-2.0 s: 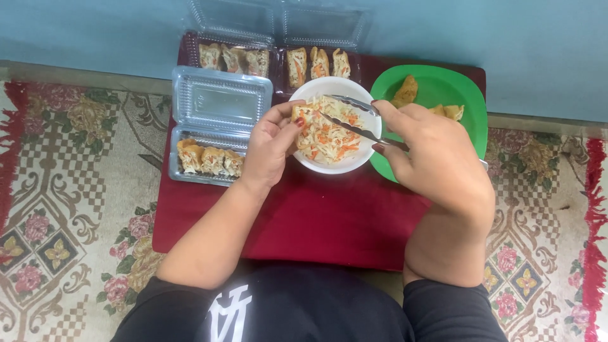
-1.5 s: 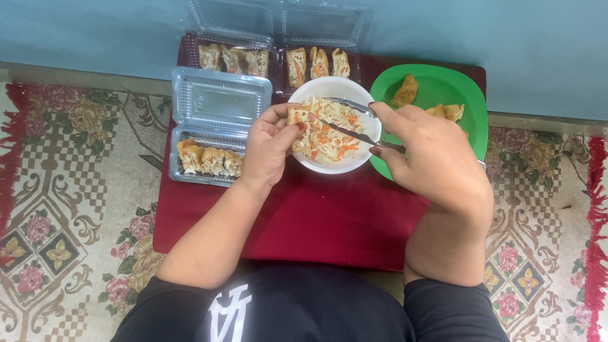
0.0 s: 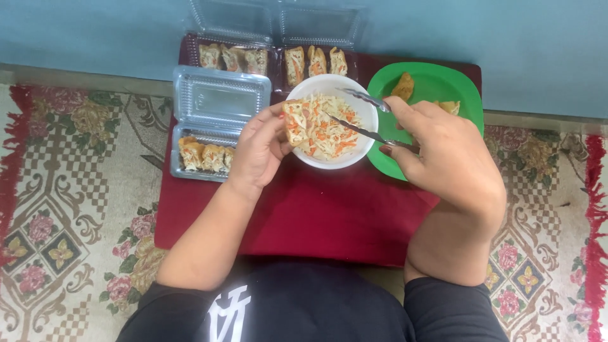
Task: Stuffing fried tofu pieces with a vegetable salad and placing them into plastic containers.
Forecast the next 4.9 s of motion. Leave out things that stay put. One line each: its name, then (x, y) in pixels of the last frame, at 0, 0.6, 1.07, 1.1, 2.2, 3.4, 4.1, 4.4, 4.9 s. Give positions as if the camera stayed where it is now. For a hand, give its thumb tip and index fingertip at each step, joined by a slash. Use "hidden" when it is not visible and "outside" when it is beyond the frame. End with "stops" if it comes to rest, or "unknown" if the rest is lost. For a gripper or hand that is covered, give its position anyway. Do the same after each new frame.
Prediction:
metal tongs: (372, 119) (351, 143) (348, 122) (350, 118) (361, 115) (351, 113) (337, 116) (336, 115) (368, 97)
stuffed fried tofu piece: (295, 122) (269, 132) (269, 126) (270, 123) (288, 97) (287, 96) (288, 93) (286, 95) (294, 101)
left hand: (282, 120)/(292, 105) (267, 129)/(267, 113) (268, 123)/(270, 107) (267, 121)/(269, 105) (287, 102)/(284, 84) (274, 93)/(282, 79) (288, 108)/(285, 78) (293, 107)/(287, 80) (296, 105)/(292, 90)
right hand: (394, 149)/(389, 102) (364, 155)/(351, 136) (358, 136)/(351, 119) (359, 133)/(353, 114) (372, 133)/(370, 115) (363, 135)/(358, 106) (350, 136)/(346, 110) (352, 140)/(345, 108) (361, 116)/(378, 88)

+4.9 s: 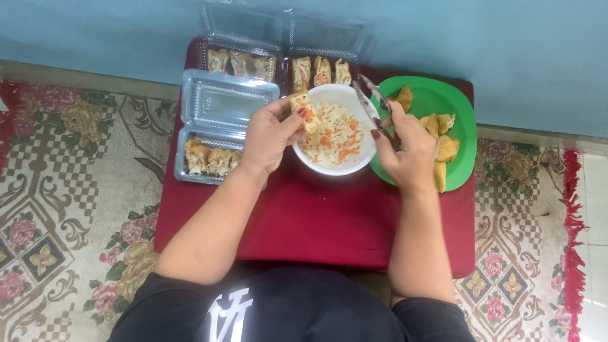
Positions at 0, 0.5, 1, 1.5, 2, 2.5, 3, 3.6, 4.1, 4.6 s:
metal tongs: (379, 111) (390, 111) (390, 111) (390, 109) (391, 109) (392, 109) (393, 110) (392, 108) (391, 110) (388, 112)
stuffed fried tofu piece: (304, 112) (299, 112) (276, 154) (271, 166) (267, 166) (267, 166) (266, 165) (269, 174) stops
clear plastic clamshell container: (226, 129) (226, 129) (226, 129) (226, 129) (226, 129) (226, 129) (226, 129) (226, 129) (242, 133) (243, 132)
left hand: (305, 116)/(300, 100) (298, 108)/(291, 97) (268, 151)/(277, 133) (262, 161)/(270, 152) (255, 159)/(264, 152) (256, 159)/(264, 152) (258, 160)/(262, 152) (228, 134)/(231, 117) (250, 170)/(192, 118) (249, 166)/(200, 119)
right hand: (371, 129)/(389, 103) (379, 124)/(400, 100) (379, 120)/(400, 97) (379, 119)/(401, 95) (381, 119)/(402, 95) (380, 119)/(402, 95) (380, 120)/(404, 95) (385, 122)/(403, 94) (380, 122)/(405, 96) (375, 125)/(402, 98)

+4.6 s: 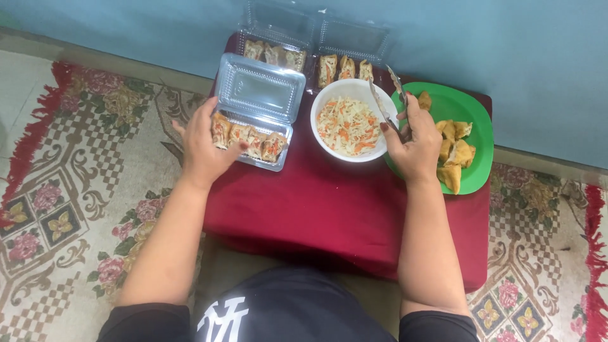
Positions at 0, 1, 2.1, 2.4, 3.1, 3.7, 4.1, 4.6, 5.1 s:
metal tongs: (393, 105) (422, 110) (431, 114) stops
white bowl of vegetable salad: (353, 121) (353, 121) (351, 115) (353, 120) (343, 181) (339, 179) (340, 186) stops
clear plastic clamshell container: (256, 114) (250, 112) (252, 113) (257, 116) (250, 110) (245, 102) (250, 101) (252, 97) (256, 88)
left hand: (256, 144)/(218, 95) (212, 48)/(211, 48) (222, 61)/(221, 47) (228, 73)/(226, 68) (220, 61)/(214, 60) (209, 51)/(202, 47) (207, 57)/(203, 55) (207, 59)/(205, 59) (209, 50)/(206, 49)
right hand: (382, 121)/(408, 94) (424, 114)/(432, 109) (383, 123)/(396, 112) (388, 130)/(396, 112) (374, 161)/(368, 139) (359, 146)/(353, 136) (327, 128)/(322, 113) (302, 135)/(300, 136) (311, 127)/(306, 127)

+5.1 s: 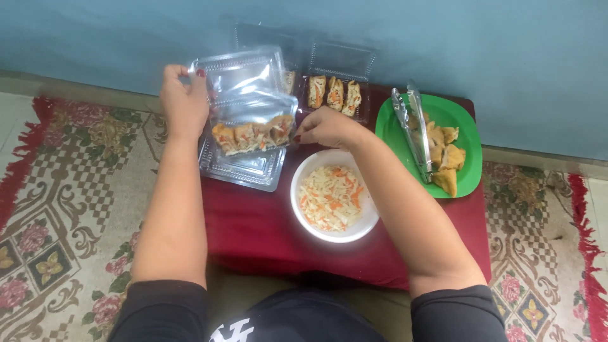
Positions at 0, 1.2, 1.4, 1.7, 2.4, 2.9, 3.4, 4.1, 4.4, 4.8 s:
clear plastic clamshell container: (246, 106) (342, 110) (339, 112) (338, 111) (338, 105) (342, 103) (340, 99) stops
stack of clear plastic clamshell containers: (247, 147) (247, 147) (247, 147) (247, 147) (247, 147) (247, 147) (251, 135) (252, 127) (255, 128) (260, 125)
left hand: (199, 72)/(195, 72) (295, 98)/(303, 100) (300, 101)/(307, 108) (298, 99)/(304, 109) (300, 93)/(302, 99) (242, 77)/(237, 55) (239, 115)/(215, 101) (244, 100)/(224, 94) (226, 82)/(206, 77) (226, 74)/(216, 61)
right hand: (303, 139)/(298, 140) (387, 123)/(380, 115) (371, 123)/(367, 111) (372, 119)/(370, 106) (370, 114)/(367, 102) (382, 117)/(382, 103) (359, 135)/(355, 116) (381, 151)/(378, 132) (425, 128)/(422, 120) (441, 136)/(448, 120)

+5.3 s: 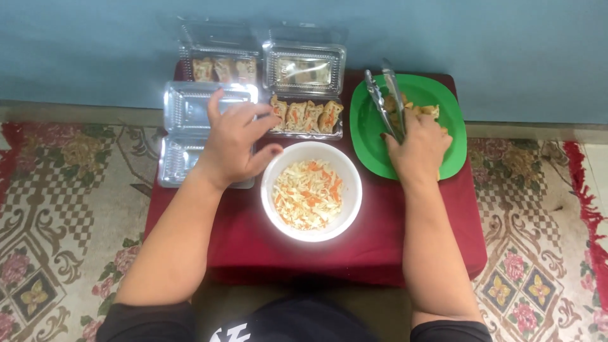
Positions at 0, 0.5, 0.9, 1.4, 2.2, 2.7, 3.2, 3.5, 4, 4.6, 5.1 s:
metal tongs: (390, 106) (376, 109) (375, 109) (458, 96) (452, 140) (456, 127) (446, 113) (385, 148) (361, 171) (295, 204) (328, 170)
white bowl of vegetable salad: (311, 192) (311, 192) (311, 192) (311, 192) (311, 192) (311, 192) (311, 192) (311, 192) (311, 192) (307, 180) (308, 178)
left hand: (287, 151)/(280, 121) (302, 170)/(299, 143) (300, 163)/(297, 145) (296, 164)/(297, 145) (296, 162)/(298, 150) (291, 160)/(294, 145) (278, 131)/(279, 133) (283, 140)/(272, 141) (281, 151)/(268, 155) (275, 150)/(264, 156) (275, 151)/(263, 157)
right hand: (387, 138)/(403, 114) (374, 140)/(379, 124) (364, 133)/(377, 115) (431, 119)/(463, 93) (444, 167)/(448, 130) (437, 139)/(454, 113) (422, 133)/(452, 103) (375, 165)/(378, 125) (388, 187)/(374, 149) (346, 196)/(338, 173) (403, 188)/(387, 166)

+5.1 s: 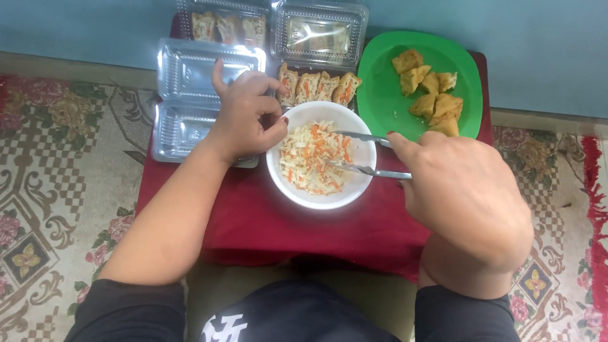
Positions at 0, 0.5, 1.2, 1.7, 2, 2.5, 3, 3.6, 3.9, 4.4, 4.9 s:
metal tongs: (380, 157) (353, 152) (373, 146) (346, 157) (369, 155) (328, 163) (382, 156) (354, 152) (380, 163) (349, 158) (347, 157)
right hand: (426, 172)/(409, 147) (382, 169)/(380, 155) (409, 170)/(402, 134) (385, 170)/(361, 148) (406, 175)/(383, 137) (360, 169)/(350, 149) (425, 169)/(403, 135) (388, 165)/(369, 138) (434, 185)/(398, 145) (374, 154)/(364, 138) (361, 171)/(370, 140)

